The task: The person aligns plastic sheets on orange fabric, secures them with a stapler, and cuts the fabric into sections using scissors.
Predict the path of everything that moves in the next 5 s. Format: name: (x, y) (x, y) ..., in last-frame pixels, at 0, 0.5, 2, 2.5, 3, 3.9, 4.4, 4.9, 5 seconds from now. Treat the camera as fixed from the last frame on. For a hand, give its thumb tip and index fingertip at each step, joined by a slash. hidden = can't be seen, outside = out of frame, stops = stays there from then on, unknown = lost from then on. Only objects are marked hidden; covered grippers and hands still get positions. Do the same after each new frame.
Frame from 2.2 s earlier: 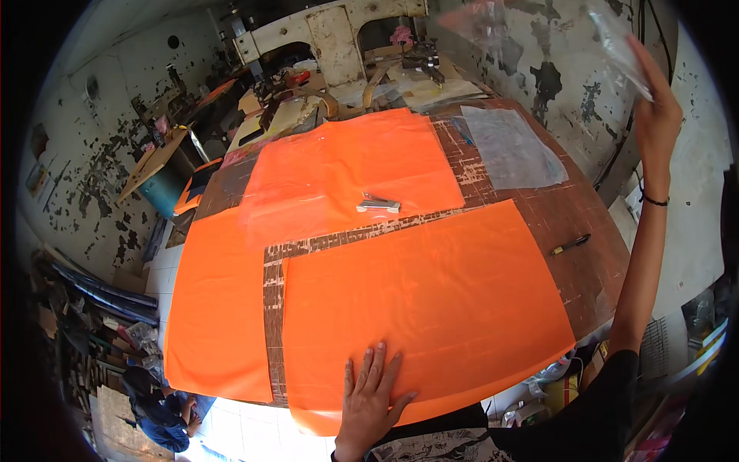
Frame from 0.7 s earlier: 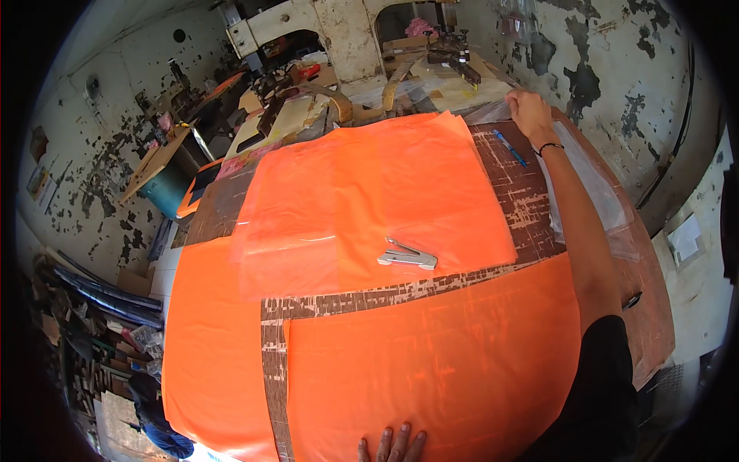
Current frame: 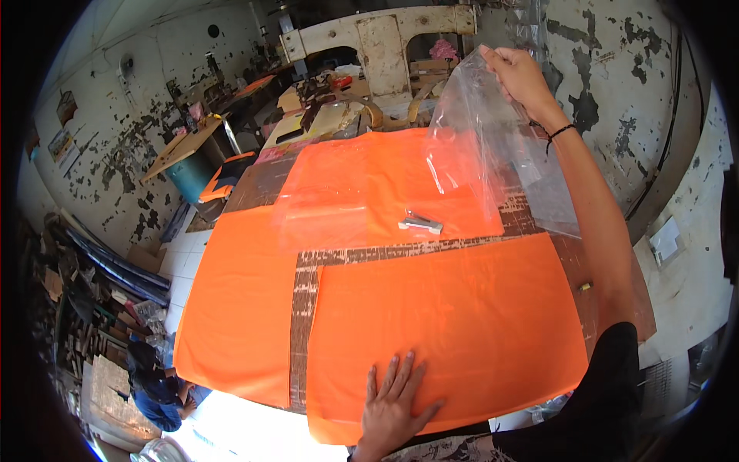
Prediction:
clear glossy plastic sheet: (476, 139) (455, 296) (378, 337) (370, 245) (387, 230) (374, 303) (395, 309) (401, 298) (397, 298)
left hand: (436, 396)/(417, 360) (446, 343)/(379, 318) (349, 223)/(316, 239) (252, 218)/(251, 245) (219, 247)/(220, 267) (298, 298)/(284, 265) (370, 303)/(357, 279) (410, 311)/(409, 308) (404, 310)/(406, 307)
right hand: (486, 43)/(493, 68) (390, 155)/(439, 196) (410, 227)/(406, 213) (472, 145)/(458, 141) (572, 106)/(551, 104) (420, 327)/(421, 282) (436, 288)/(433, 252) (421, 290)/(428, 252) (415, 287)/(422, 255)

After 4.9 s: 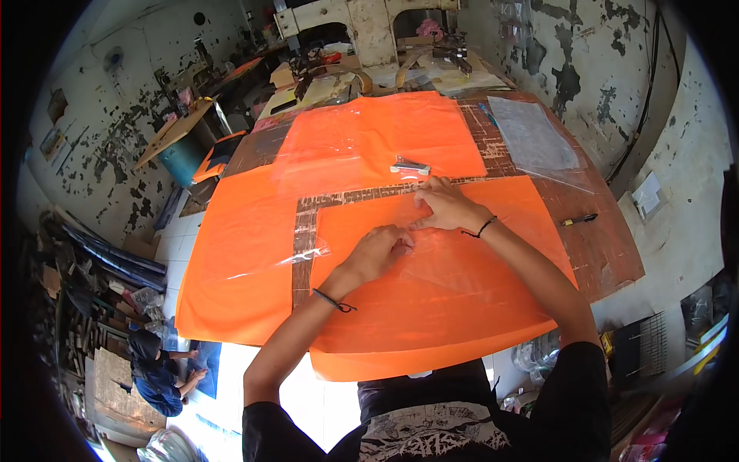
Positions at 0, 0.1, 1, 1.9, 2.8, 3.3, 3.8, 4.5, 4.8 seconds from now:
clear glossy plastic sheet: (398, 237) (395, 237) (353, 122) (313, 109) (288, 139) (303, 119) (412, 113) (356, 113) (355, 108)
left hand: (407, 246)/(406, 244) (402, 245)/(403, 242) (329, 66)/(342, 69) (261, 53)/(284, 66) (281, 84)/(283, 94) (298, 122)/(285, 105) (258, 260)/(240, 229) (270, 160)/(272, 169) (297, 88)/(296, 86)
right hand: (416, 230)/(421, 197) (411, 228)/(416, 199) (431, 47)/(426, 45) (434, 13)/(437, 23) outside/(430, 22) (381, 83)/(383, 89) (484, 33)/(475, 43) (435, 79)/(428, 84) (437, 69)/(431, 74)

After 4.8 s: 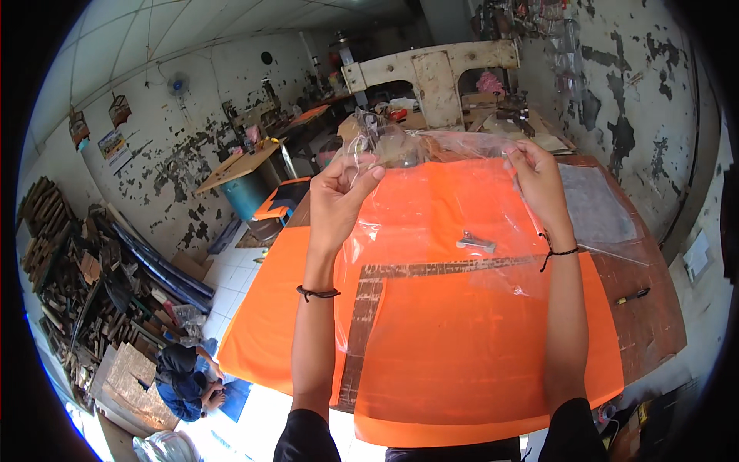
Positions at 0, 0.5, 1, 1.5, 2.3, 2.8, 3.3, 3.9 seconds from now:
clear glossy plastic sheet: (439, 214) (482, 211) (424, 240) (431, 253) (631, 227) (608, 225) stops
stack of translucent plastic sheets: hidden hidden hidden hidden hidden hidden (196, 413) (191, 394)
left hand: (375, 164)/(373, 161) (373, 162)/(377, 162) (368, 170)/(381, 170) (407, 214)/(403, 196) (411, 232)/(415, 229) (173, 234)/(183, 224) (227, 416)/(201, 424) (179, 399)/(181, 395)
right hand: (511, 147)/(504, 151) (593, 137)/(589, 156) (444, 187)/(438, 195) (465, 207)/(470, 212) (641, 218)/(655, 213) (431, 243)/(430, 227) (300, 348)/(295, 333) (332, 319)/(327, 306)

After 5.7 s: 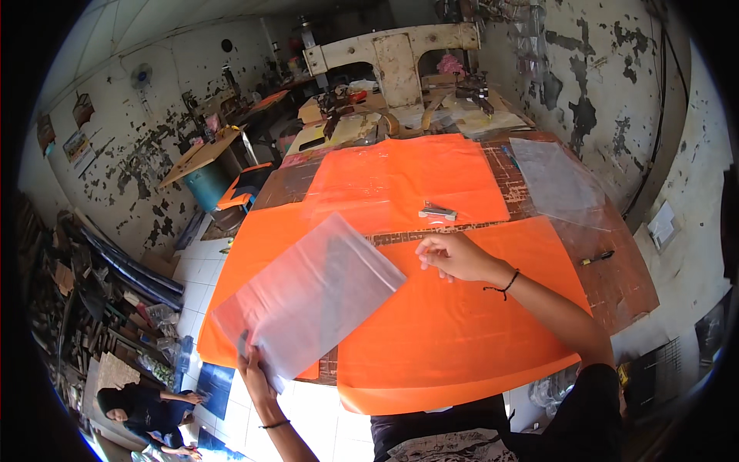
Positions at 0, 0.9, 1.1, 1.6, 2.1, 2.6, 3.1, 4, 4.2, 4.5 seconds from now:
stack of translucent plastic sheets: (309, 298) (507, 246) (570, 161) (540, 180) (540, 174) (540, 177) (544, 183) (538, 178) (538, 183) (532, 189)
single translucent plastic sheet: hidden hidden hidden hidden hidden hidden hidden hidden (531, 173) (513, 144)
left hand: (253, 342)/(251, 329) (517, 377)/(522, 348) (546, 328)/(568, 288) (535, 221)/(538, 198) (533, 201)/(523, 203) (533, 204)/(532, 201) (537, 199)/(536, 201) (520, 176)/(519, 181) (514, 157)/(513, 161) (480, 66)/(480, 69)
right hand: (426, 253)/(425, 253) (554, 189)/(554, 173) (609, 140)/(613, 139) (567, 171)/(569, 177) (557, 182)/(565, 184) (556, 185)/(567, 185) (564, 181)/(579, 179) (557, 177)/(553, 180) (551, 183)/(553, 181) (554, 192)/(558, 188)

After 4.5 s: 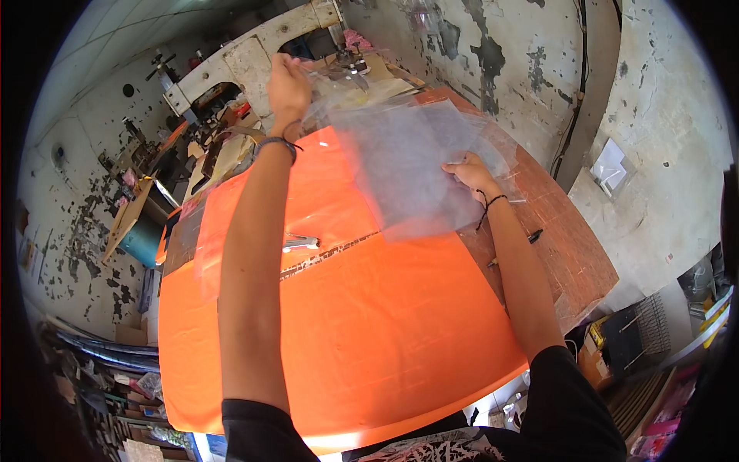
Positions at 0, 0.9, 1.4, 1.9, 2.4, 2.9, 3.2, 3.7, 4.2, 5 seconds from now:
single translucent plastic sheet: (364, 133) (336, 295) (423, 335) (383, 345) (320, 375) (325, 361) (326, 356) (303, 362) (308, 364) (303, 358)
orange fabric piece: (381, 341) (381, 341) (381, 341) (381, 341) (381, 341) (372, 335) (369, 332) (363, 333) (359, 338) (351, 338)
left hand: (294, 57)/(296, 59) (383, 348)/(381, 340) (467, 403)/(467, 399) (413, 431)/(415, 423) (363, 455)/(352, 450) (291, 445)/(285, 431) (287, 447)/(295, 436) (290, 443)/(304, 440) (282, 442)/(298, 441) (283, 441)/(298, 441)
right hand: (445, 164)/(451, 156) (479, 100)/(476, 102) (523, 363)/(531, 367) (417, 391)/(410, 394) (343, 425)/(348, 428) (377, 406)/(381, 412) (359, 404)/(367, 409) (352, 352)/(371, 356) (261, 348)/(248, 318) (247, 340)/(237, 318)

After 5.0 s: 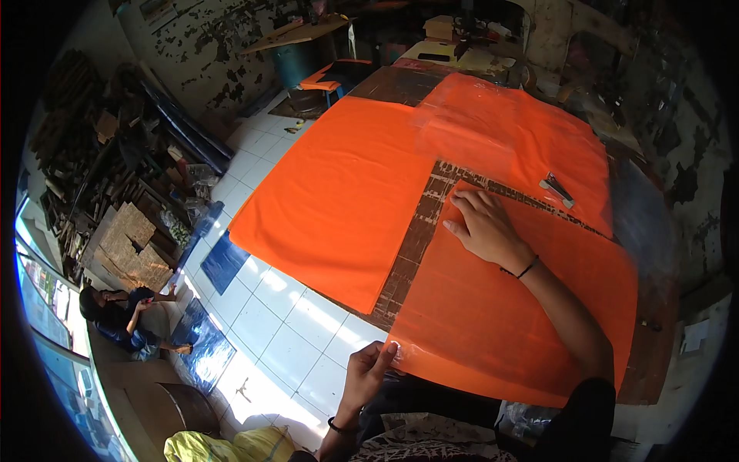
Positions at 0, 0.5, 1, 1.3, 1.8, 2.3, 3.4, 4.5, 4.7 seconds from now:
left hand: (391, 343)/(399, 351) (391, 342)/(400, 354) (391, 343)/(400, 354) (390, 343)/(398, 357) (392, 348)/(398, 352) (397, 352)/(401, 355) (458, 261)/(447, 226) (461, 269)/(445, 229) (459, 271)/(445, 231)
right hand: (450, 222)/(457, 196) (452, 191)/(461, 173) (451, 189)/(454, 184) (447, 182)/(457, 180) (452, 182)/(457, 180) (449, 179)/(457, 180) (457, 180)/(463, 180) stops

